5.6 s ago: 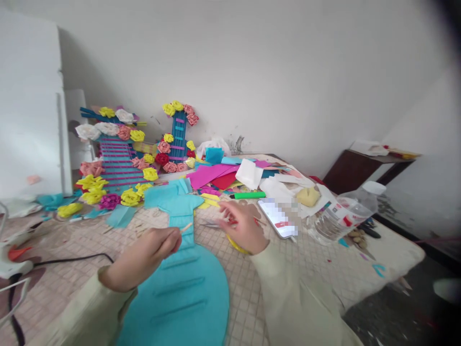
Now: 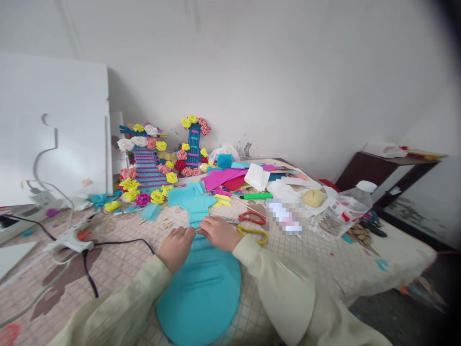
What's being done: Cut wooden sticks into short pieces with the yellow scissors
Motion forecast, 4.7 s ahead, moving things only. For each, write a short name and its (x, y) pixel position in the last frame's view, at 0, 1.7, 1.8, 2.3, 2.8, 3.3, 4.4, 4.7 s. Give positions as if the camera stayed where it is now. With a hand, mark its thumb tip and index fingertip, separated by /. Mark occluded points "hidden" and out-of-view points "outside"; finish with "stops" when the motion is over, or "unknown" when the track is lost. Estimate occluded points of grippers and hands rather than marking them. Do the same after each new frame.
right hand: (198, 232)/(201, 233) (183, 258)/(179, 222) (200, 236)/(198, 211) (211, 196)/(213, 193) (209, 191)/(211, 187) (208, 193)/(209, 188) (218, 176)/(219, 174) (235, 169)/(233, 171)

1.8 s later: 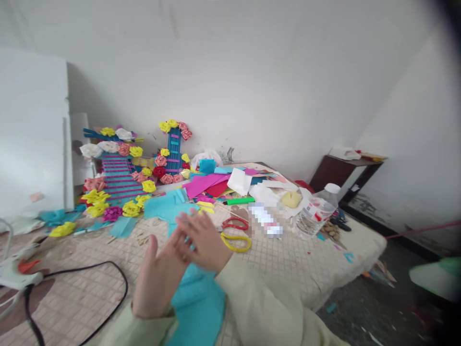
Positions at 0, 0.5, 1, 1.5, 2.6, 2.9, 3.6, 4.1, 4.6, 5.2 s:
long wooden stick: hidden hidden hidden hidden (196, 186) (199, 179) (159, 227) (169, 234) (176, 240) (134, 272)
left hand: (172, 241)/(187, 217) (170, 241)/(174, 237) (170, 244)/(178, 242) (174, 249)/(185, 250) (175, 250)/(185, 253) (176, 248)/(183, 248) (141, 232)/(147, 232) (157, 237)/(160, 235) (114, 239)/(121, 232) (165, 255)/(172, 247)
right hand: (179, 251)/(176, 224) (193, 205)/(195, 201) (192, 199)/(193, 194) (191, 200)/(191, 195) (200, 183)/(202, 180) (217, 176)/(215, 177) (195, 221)/(193, 220) (196, 231)/(195, 236) (202, 225)/(201, 228) (197, 232)/(195, 236)

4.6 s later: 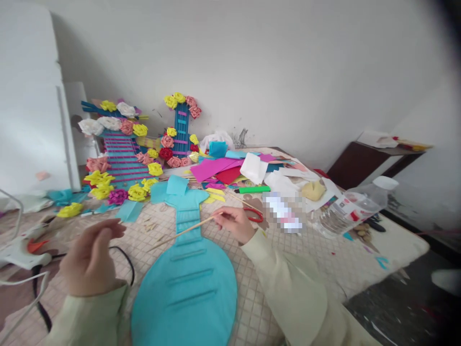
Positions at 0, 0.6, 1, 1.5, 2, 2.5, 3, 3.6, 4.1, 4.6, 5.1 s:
yellow and red handled scissors: (251, 218) (251, 218) (251, 218) (239, 224) (239, 225) (240, 208) (227, 213) (204, 223) (205, 223) (208, 224) (213, 213)
long wooden stick: (183, 233) (138, 264) (117, 271) (113, 270) (108, 274) (107, 273) (110, 257) (141, 223) (141, 222) (143, 219) (104, 243)
left hand: (113, 230)/(122, 221) (171, 247)/(179, 238) (155, 240)/(159, 235) (151, 239)/(155, 235) (149, 243)/(152, 239) (150, 241)/(151, 242) (150, 222)/(151, 223) (187, 197)/(186, 200) (190, 198)/(188, 202) (193, 199)/(190, 202) (152, 212)/(150, 212)
right hand: (212, 217)/(211, 220) (206, 223)/(204, 227) (242, 229)/(245, 224) (249, 239)/(247, 221) (243, 236)/(240, 218) (240, 215)/(246, 205) unknown

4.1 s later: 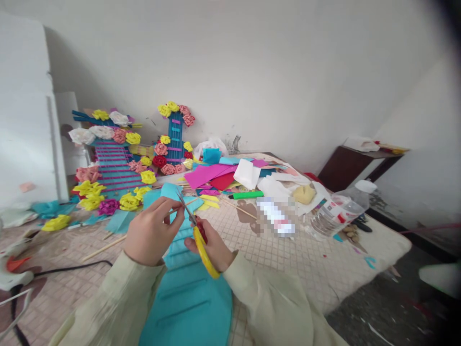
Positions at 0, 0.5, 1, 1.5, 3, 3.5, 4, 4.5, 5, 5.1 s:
yellow and red handled scissors: (197, 232) (201, 232) (207, 222) (209, 227) (205, 235) (200, 237) (206, 225) stops
long wooden stick: (133, 234) (135, 230) (93, 256) (82, 286) (89, 299) (111, 250) (142, 232) (142, 228) stops
left hand: (183, 207)/(181, 211) (185, 208)/(183, 211) (144, 222)/(142, 222) (147, 240)/(145, 239) (142, 253)/(142, 255) (159, 213)/(157, 218) (185, 205)/(183, 209) (187, 206)/(184, 210) (188, 207)/(189, 212) (189, 208)/(190, 213)
right hand: (179, 243)/(190, 228) (181, 242)/(193, 226) (192, 231)/(198, 223) (194, 229)/(199, 219) (192, 233)/(198, 224) (181, 243)/(191, 229) (183, 238)/(195, 231) (184, 240)/(195, 230) (196, 247)/(201, 230) (197, 249)/(201, 231)

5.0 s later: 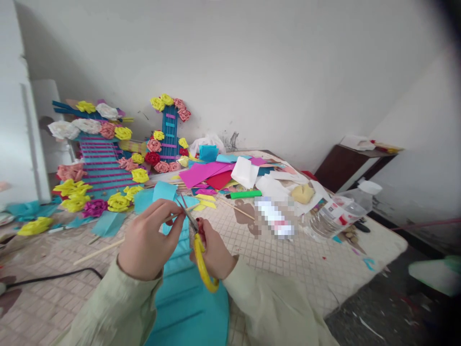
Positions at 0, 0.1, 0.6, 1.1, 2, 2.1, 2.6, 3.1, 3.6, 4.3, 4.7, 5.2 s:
yellow and red handled scissors: (197, 236) (197, 238) (198, 234) (199, 235) (201, 236) (200, 236) (204, 238) (202, 240) stops
long wooden stick: (131, 236) (129, 239) (118, 244) (115, 250) (117, 249) (119, 245) (125, 244) (115, 252) (113, 254) (105, 259) stops
left hand: (181, 211)/(182, 216) (181, 212)/(183, 218) (181, 212)/(184, 209) (183, 215)/(183, 214) (185, 215)/(186, 212) (186, 215)/(187, 211) (188, 225)/(192, 220) (181, 226)/(191, 220) (183, 229)/(188, 225) (174, 229)/(185, 220) (172, 229)/(186, 220) (166, 233)/(185, 220)
right hand: (190, 253)/(195, 235) (191, 255)/(196, 235) (187, 254)/(195, 237) (178, 257)/(190, 235) (185, 255)/(196, 243) (187, 257)/(196, 242) (191, 252)/(201, 233) (181, 260)/(194, 235) (180, 262)/(191, 231) (190, 265)/(196, 243) (181, 265)/(195, 241) (175, 268)/(190, 241)

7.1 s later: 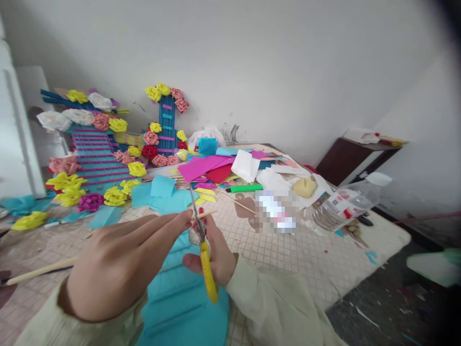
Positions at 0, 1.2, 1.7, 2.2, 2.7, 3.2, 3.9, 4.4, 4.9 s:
long wooden stick: hidden (84, 261) (85, 260) (86, 259) (87, 259) (87, 261) (84, 260) (94, 256) (88, 260)
right hand: (176, 263)/(189, 221) (174, 267)/(186, 237) (176, 268)/(188, 239) (181, 270)/(190, 243) (172, 266)/(187, 236) (172, 266)/(185, 235) (173, 264)/(184, 238) (181, 267)/(190, 243) (173, 264)/(188, 238)

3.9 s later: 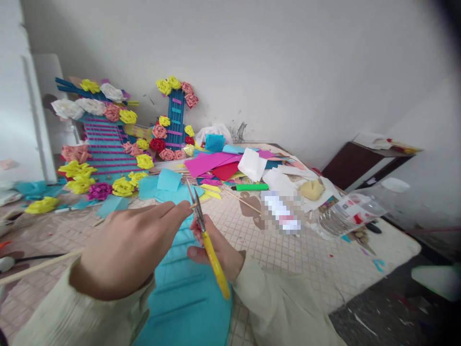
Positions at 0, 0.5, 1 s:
long wooden stick: (97, 245) (107, 241) (102, 245)
left hand: (164, 221)/(182, 217) (174, 217)/(187, 210) (172, 218)/(188, 212)

